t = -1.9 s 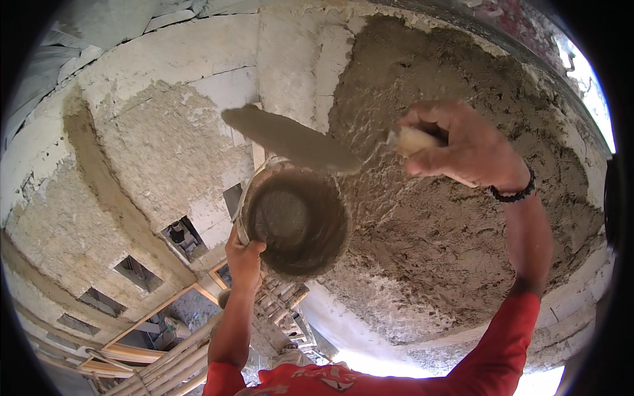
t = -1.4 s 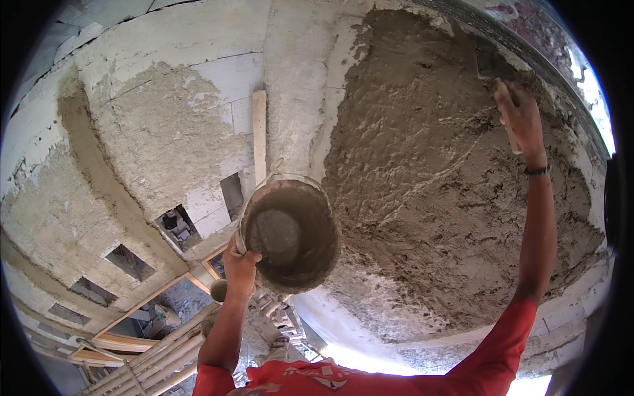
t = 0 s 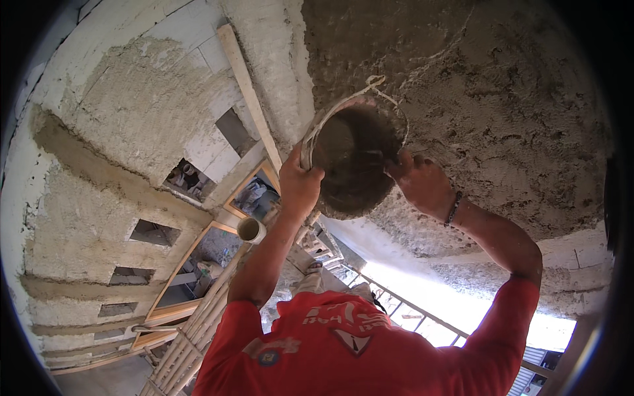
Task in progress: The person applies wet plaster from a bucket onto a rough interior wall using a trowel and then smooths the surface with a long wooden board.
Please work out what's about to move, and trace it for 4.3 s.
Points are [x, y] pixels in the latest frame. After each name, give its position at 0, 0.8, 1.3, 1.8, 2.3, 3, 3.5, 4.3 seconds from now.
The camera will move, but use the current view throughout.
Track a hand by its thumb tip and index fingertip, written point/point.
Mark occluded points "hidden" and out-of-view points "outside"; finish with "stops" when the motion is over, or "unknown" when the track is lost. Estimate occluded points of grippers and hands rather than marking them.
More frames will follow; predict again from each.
plaster bucket with rope handle: [353, 158] [345, 145] [312, 144] [285, 173] [304, 191] [348, 187] [344, 175] [339, 170]
wooden-handled trowel: [374, 155] [371, 159] [342, 182] [307, 50] [530, 31] [360, 185] [363, 179] [361, 189]
left hand: [319, 167]/[315, 142] [320, 173]/[310, 139] [277, 173]/[269, 145] [257, 205]/[247, 180] [279, 217]/[269, 193] [313, 201]/[311, 183] [312, 189]/[304, 164] [314, 192]/[304, 166]
right hand: [401, 177]/[395, 164] [388, 171]/[384, 159] [377, 206]/[369, 179] [463, 79]/[408, 11] [540, 52]/[536, 40] [377, 193]/[372, 184] [383, 191]/[370, 177] [373, 202]/[377, 186]

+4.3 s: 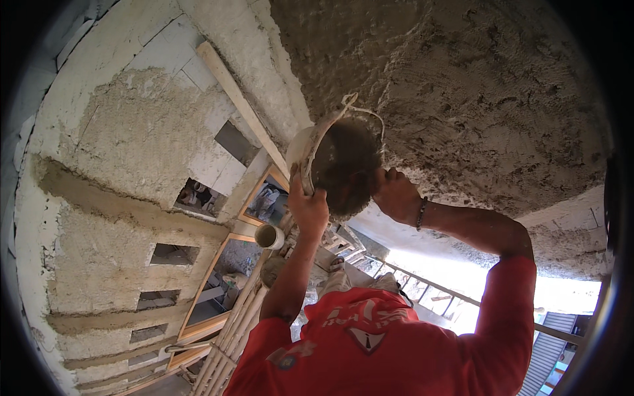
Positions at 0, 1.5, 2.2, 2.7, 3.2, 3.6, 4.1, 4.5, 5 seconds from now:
plaster bucket with rope handle: [339, 164] [303, 168] [314, 229] [345, 229] [337, 234] [338, 238] [329, 216] [319, 200] [297, 191]
wooden-handled trowel: [365, 180] [341, 178] [446, 121] [412, 229] [381, 242] [300, 276] [281, 266] stops
long wooden board: [244, 107] [244, 107] [244, 107] [244, 107] [244, 107] [244, 107] [244, 107] [244, 107] [271, 142]
left hand: [317, 190]/[303, 167] [287, 195]/[277, 180] [300, 252]/[289, 241] [337, 251]/[328, 244] [332, 250]/[326, 247] [313, 268]/[307, 269] [324, 231]/[317, 231] [318, 211]/[310, 210] [282, 155]/[264, 154]
right hand: [379, 191]/[380, 174] [362, 193]/[357, 177] [447, 134]/[446, 127] [416, 235]/[414, 228] [354, 230]/[358, 234] [276, 251]/[281, 258] [363, 253]/[365, 254] [380, 285]/[386, 286] [374, 276]/[379, 276]

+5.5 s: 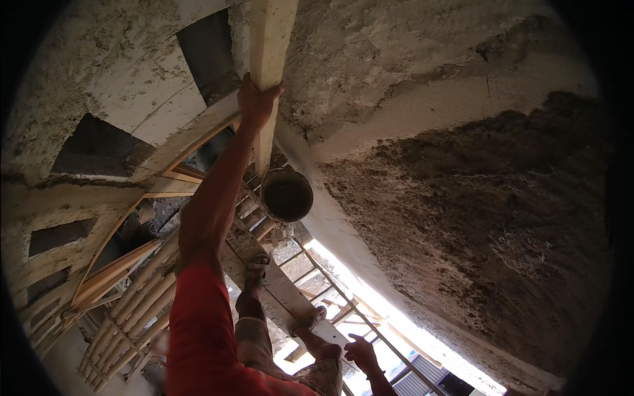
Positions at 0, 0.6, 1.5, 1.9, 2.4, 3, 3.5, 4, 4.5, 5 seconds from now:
plaster bucket with rope handle: [286, 195] [286, 195] [286, 195] [281, 173] [264, 173] stops
long wooden board: [267, 64] [486, 384] [435, 342] [363, 303] [353, 297] [400, 337] [449, 352] [449, 299] [483, 304] [547, 325]
left hand: [284, 88]/[268, 76] [414, 248]/[398, 235] [306, 239]/[292, 233] [264, 173]/[265, 178] [264, 193]/[251, 192] [314, 277]/[309, 283] [354, 260]/[359, 257] [401, 203]/[399, 202] [449, 201]/[445, 192] [542, 168]/[524, 151]
right hand: [348, 348]/[349, 337] [402, 359]/[438, 309] [468, 385]/[495, 347] [390, 328]/[416, 303] [382, 322]/[407, 297] [446, 367]/[460, 344] [469, 374]/[477, 366] [440, 326]/[451, 326] [456, 324]/[468, 324] [503, 339]/[503, 328]

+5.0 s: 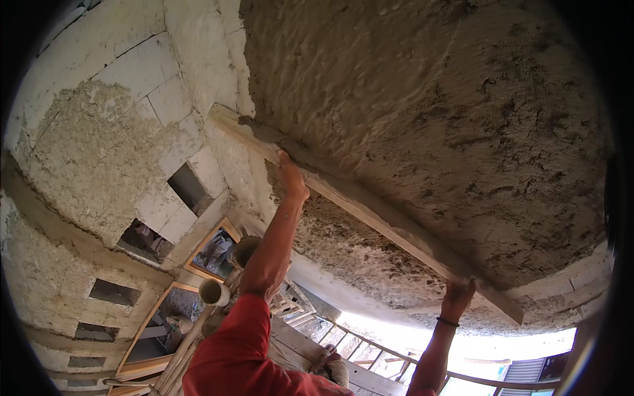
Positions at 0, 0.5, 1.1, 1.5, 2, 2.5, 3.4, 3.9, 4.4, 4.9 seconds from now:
long wooden board: [374, 216] [415, 201] [470, 165] [450, 227] [369, 288] [331, 281] [309, 248] [332, 239] [363, 269] [392, 227]
left hand: [282, 153]/[292, 151] [312, 131]/[326, 134] [407, 95]/[400, 106] [384, 182]/[387, 182] [298, 262]/[312, 256] [258, 261]/[269, 257] [259, 252]/[267, 248] [262, 251]/[264, 253] [282, 239]/[291, 237] [325, 186]/[323, 184]
right hand: [469, 281]/[468, 272] [500, 278]/[514, 273] [534, 279]/[547, 274] [527, 312]/[542, 308] [500, 335]/[501, 326] [399, 303]/[400, 295] [301, 249]/[300, 245] [261, 247]/[270, 229] [467, 306]/[471, 297] [468, 288]/[483, 281]

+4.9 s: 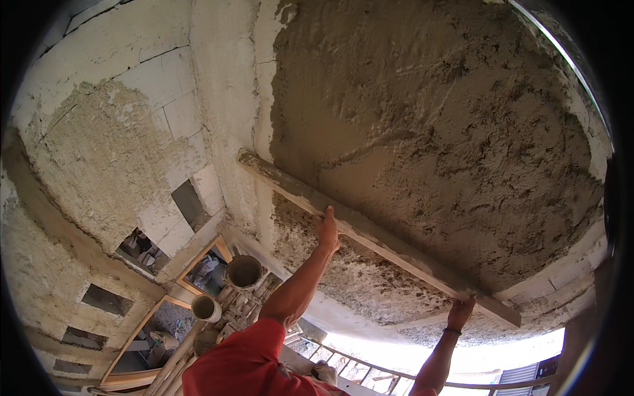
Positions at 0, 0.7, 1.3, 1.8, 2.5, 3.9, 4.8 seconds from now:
long wooden board: [386, 244] [416, 160] [428, 154] [457, 117] [466, 104] [433, 183] [414, 181]
left hand: [330, 206]/[326, 205] [320, 78]/[323, 85] [357, 82]/[354, 94] [341, 22]/[338, 36] [360, 10]/[345, 26] [371, 128]/[372, 137] [329, 127]/[335, 132]
right hand: [456, 296]/[469, 290] [510, 254]/[503, 244] [524, 263]/[520, 253] [551, 225]/[545, 218] [557, 221]/[558, 216] [532, 279]/[530, 268] [523, 258]/[520, 249]

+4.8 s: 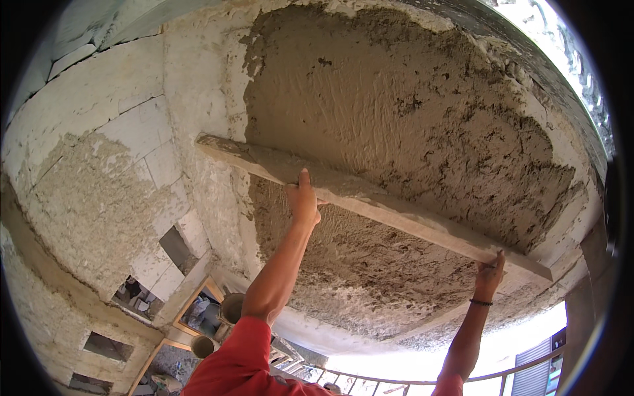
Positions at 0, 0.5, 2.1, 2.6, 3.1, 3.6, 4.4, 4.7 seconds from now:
long wooden board: [386, 208] [415, 144] [368, 275] [340, 326] [290, 293] [258, 258] [237, 260] [245, 267]
left hand: [303, 171]/[309, 174] [316, 89]/[317, 101] [264, 238]/[275, 235] [260, 306]/[273, 307] [232, 303]/[245, 303] [228, 300]/[236, 297] [230, 286]/[232, 280] [232, 289]/[238, 281]
right hand: [504, 255]/[500, 247] [539, 216]/[533, 212] [490, 305]/[499, 298] [480, 334]/[478, 312] [298, 274]/[309, 246] [204, 280]/[213, 252] [212, 265]/[218, 232] [225, 254]/[227, 215]

